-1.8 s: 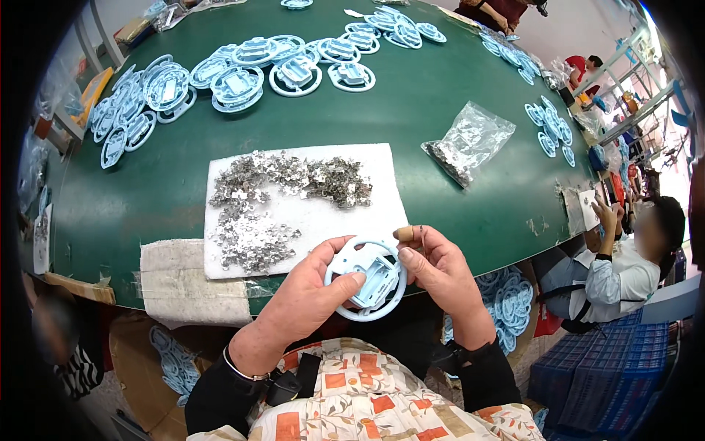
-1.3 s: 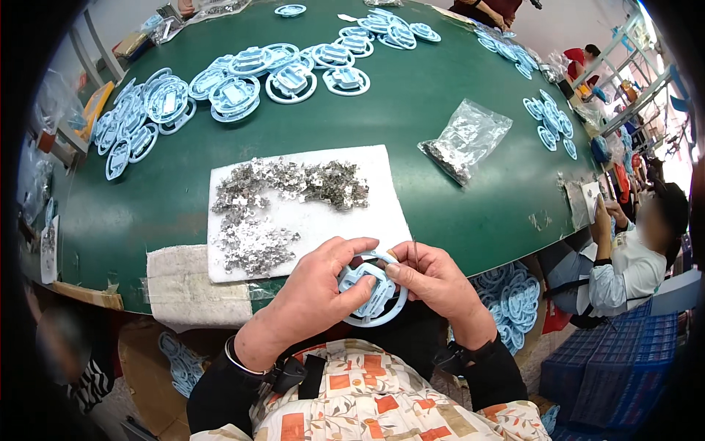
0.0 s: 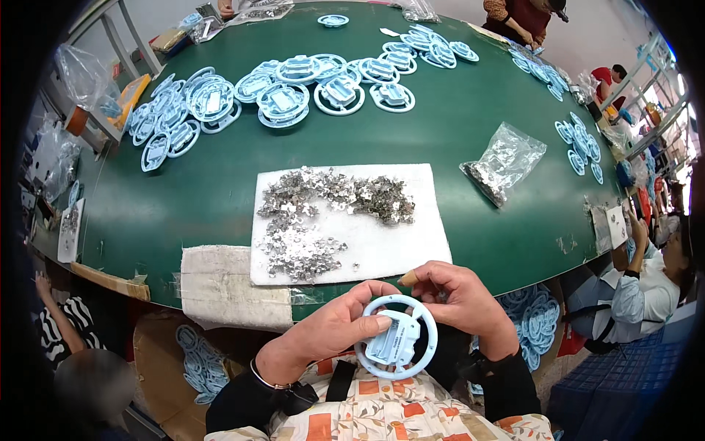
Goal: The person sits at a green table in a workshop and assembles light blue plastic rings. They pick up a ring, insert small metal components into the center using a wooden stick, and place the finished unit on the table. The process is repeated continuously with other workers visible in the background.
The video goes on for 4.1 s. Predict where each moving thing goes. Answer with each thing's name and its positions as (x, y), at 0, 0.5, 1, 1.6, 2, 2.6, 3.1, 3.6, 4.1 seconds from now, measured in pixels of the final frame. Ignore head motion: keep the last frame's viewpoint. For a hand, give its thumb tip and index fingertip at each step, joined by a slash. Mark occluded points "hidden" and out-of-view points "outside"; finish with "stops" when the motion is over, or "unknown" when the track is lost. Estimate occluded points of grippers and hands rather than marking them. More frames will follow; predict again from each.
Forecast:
light blue plastic ring: (395, 336) (354, 339) (359, 337) (369, 314) (379, 294) stops
thin stick tool: hidden (368, 255) (357, 253) (397, 243) (416, 273) (381, 276) hidden hidden hidden
left hand: (389, 321)/(400, 299) (353, 328)/(361, 302) (351, 302)/(364, 298) (367, 278)/(370, 274) (365, 267)/(373, 258) stops
right hand: (410, 305)/(407, 285) (369, 268)/(369, 258) (365, 267)/(365, 259) (382, 273)/(386, 273) (402, 285)/(405, 278) (392, 282)/(394, 274) (408, 292)/(398, 272) (422, 294)/(402, 274) (417, 300)/(411, 287)

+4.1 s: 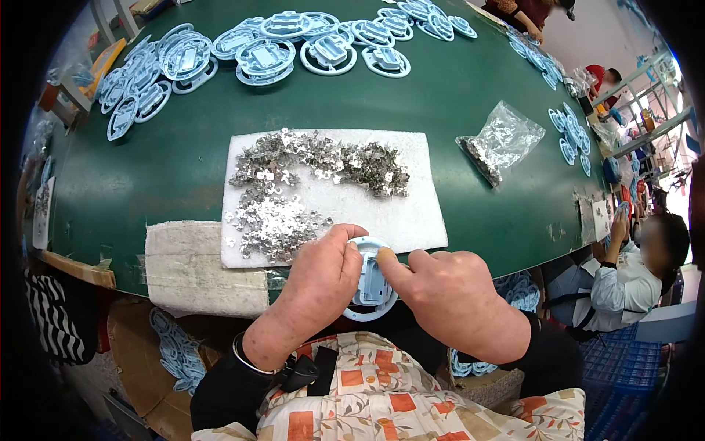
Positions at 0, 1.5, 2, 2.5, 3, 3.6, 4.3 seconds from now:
light blue plastic ring: (367, 279) (361, 281) (365, 286) (296, 279) (114, 364) hidden hidden
light blue plastic ring: (266, 57) (266, 57) (266, 57) (266, 57) (266, 57) (266, 57) (247, 43)
thin stick tool: hidden (402, 247) (406, 233) (441, 211) (457, 206) (444, 213) (444, 227)
left hand: (353, 243)/(358, 238) (370, 277)/(395, 258) (365, 270)/(392, 260) (276, 240)/(363, 240) (100, 353)/(109, 334) (138, 207)/(138, 185) (242, 45)/(243, 38)
right hand: (412, 285)/(405, 270) (389, 271)/(392, 268) (385, 271)/(398, 265) (439, 226)/(421, 237) (453, 218)/(437, 228) (440, 225)/(425, 234) (442, 233)/(427, 240)

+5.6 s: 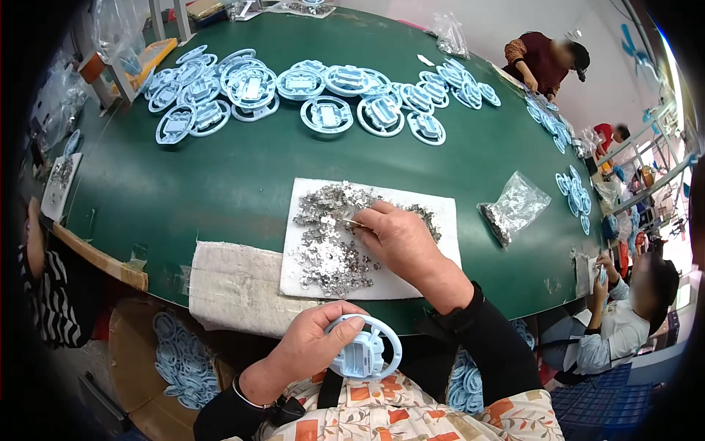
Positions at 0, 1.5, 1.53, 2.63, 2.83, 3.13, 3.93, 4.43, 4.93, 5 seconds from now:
light blue plastic ring: (362, 347) (396, 332) (397, 331) (423, 269) (422, 285) (428, 317) (417, 311) stops
thin stick tool: (354, 223) (445, 271) (448, 276) (454, 281) (457, 288) (469, 297) (434, 291) (430, 302) (426, 312) (427, 312)
left hand: (358, 323)/(367, 323) (398, 294)/(402, 294) (396, 294)/(401, 293) (415, 266)/(395, 233) (427, 284)/(409, 241) (431, 319)/(429, 293) (417, 302)/(410, 281) stops
right hand: (364, 232)/(360, 222) (432, 292)/(430, 293) (434, 294)/(434, 295) (445, 297)/(430, 289) (449, 303)/(439, 300) (461, 310)/(458, 306) (441, 301)/(445, 295) (440, 311)/(435, 295) (436, 318)/(432, 295) (437, 318)/(432, 295)

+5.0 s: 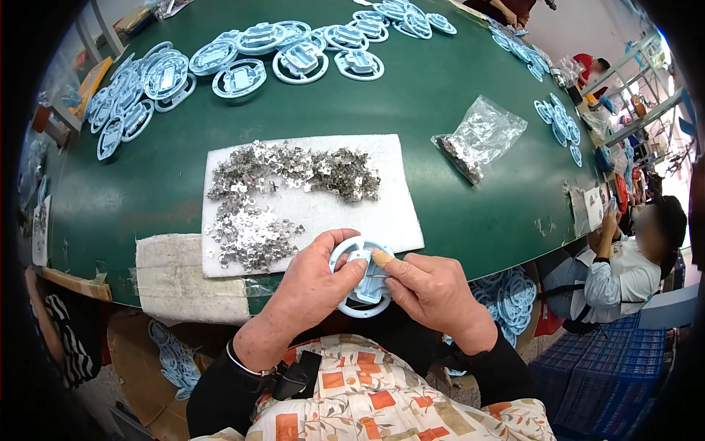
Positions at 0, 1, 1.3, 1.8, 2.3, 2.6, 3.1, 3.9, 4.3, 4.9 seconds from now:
thin stick tool: (378, 277) (378, 256) (378, 260) (377, 247) (386, 261) hidden hidden hidden (408, 249) (430, 255)
left hand: (361, 261)/(354, 243) (363, 264)/(356, 243) (365, 265)/(356, 243) (365, 265)/(358, 244) (366, 264)/(358, 243) (364, 264)/(356, 243) (366, 267)/(359, 244) (362, 266)/(358, 244) (361, 273)/(365, 242) (354, 262)/(376, 245)
right hand: (392, 282)/(379, 256) (389, 264)/(395, 256) (385, 269)/(393, 260) (385, 255)/(392, 249) (405, 275)/(391, 253) (414, 280)/(389, 253) (410, 279)/(390, 255) (412, 283)/(392, 254) (404, 269)/(398, 253) (422, 273)/(403, 257)

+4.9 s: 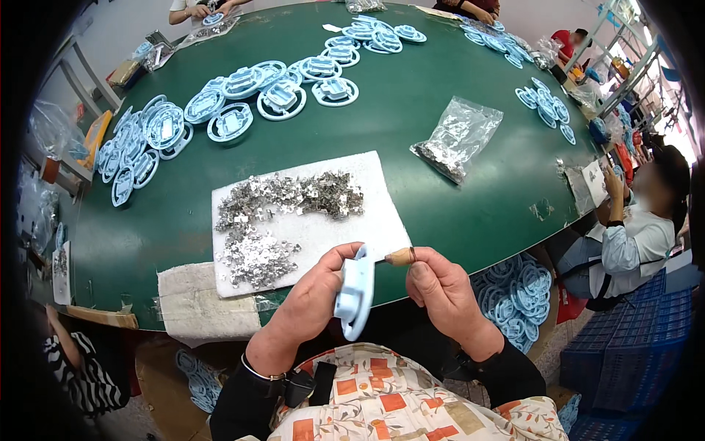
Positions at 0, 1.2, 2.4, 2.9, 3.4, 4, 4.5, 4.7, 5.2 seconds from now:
light blue plastic ring: (355, 292) (366, 303) (357, 292) (361, 292) (357, 253) (359, 257) (362, 269) (367, 284) (330, 277)
thin stick tool: (412, 255) hidden (380, 231) (394, 223) (400, 245) (379, 241) (417, 231) (415, 241) (386, 242)
small metal clip: hidden hidden (365, 237) (373, 249) (384, 244) hidden hidden hidden hidden
left hand: (343, 269)/(365, 253) (362, 289)/(365, 276) (360, 247)/(358, 252) (366, 257)/(364, 257) (353, 245)/(343, 230) (354, 247)/(342, 233) (355, 261)/(348, 231) (362, 274)/(362, 239) (325, 254)/(354, 247)
right hand: (405, 272)/(388, 260) (395, 273)/(389, 265) (374, 243)/(378, 234) (381, 251)/(385, 247) (392, 251)/(397, 243) (385, 249)/(383, 238) (389, 247)/(382, 246) (385, 258)/(379, 258) (354, 265)/(358, 257)

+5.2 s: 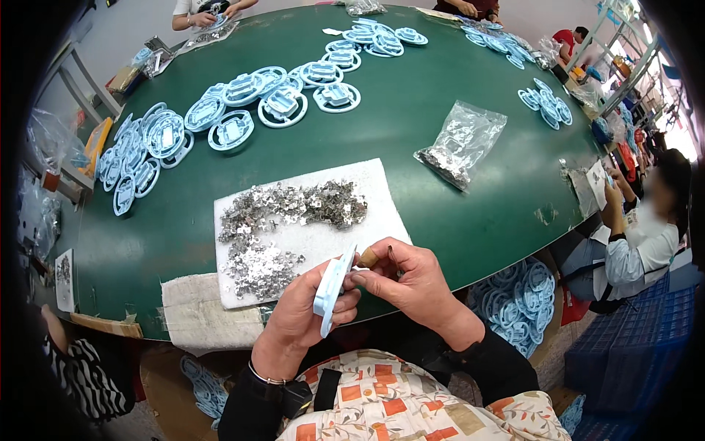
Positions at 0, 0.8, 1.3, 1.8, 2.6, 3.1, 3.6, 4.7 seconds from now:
light blue plastic ring: (334, 289) (337, 351) (326, 347) (350, 332) (355, 293) (357, 296) stops
thin stick tool: (390, 254) (307, 255) (339, 257) (379, 259) (383, 276) (361, 281) (383, 271) hidden
left hand: (329, 266)/(358, 258) (318, 317)/(342, 311) (319, 290)/(334, 303) (354, 299)/(353, 296) (343, 270)/(350, 262) stops
right hand: (358, 277)/(361, 268) (317, 263)/(312, 252) (342, 300)/(334, 292) (370, 291)/(372, 292) (377, 286)/(378, 279) (371, 286)/(373, 278) (386, 281)/(382, 265) (398, 290)/(381, 277)

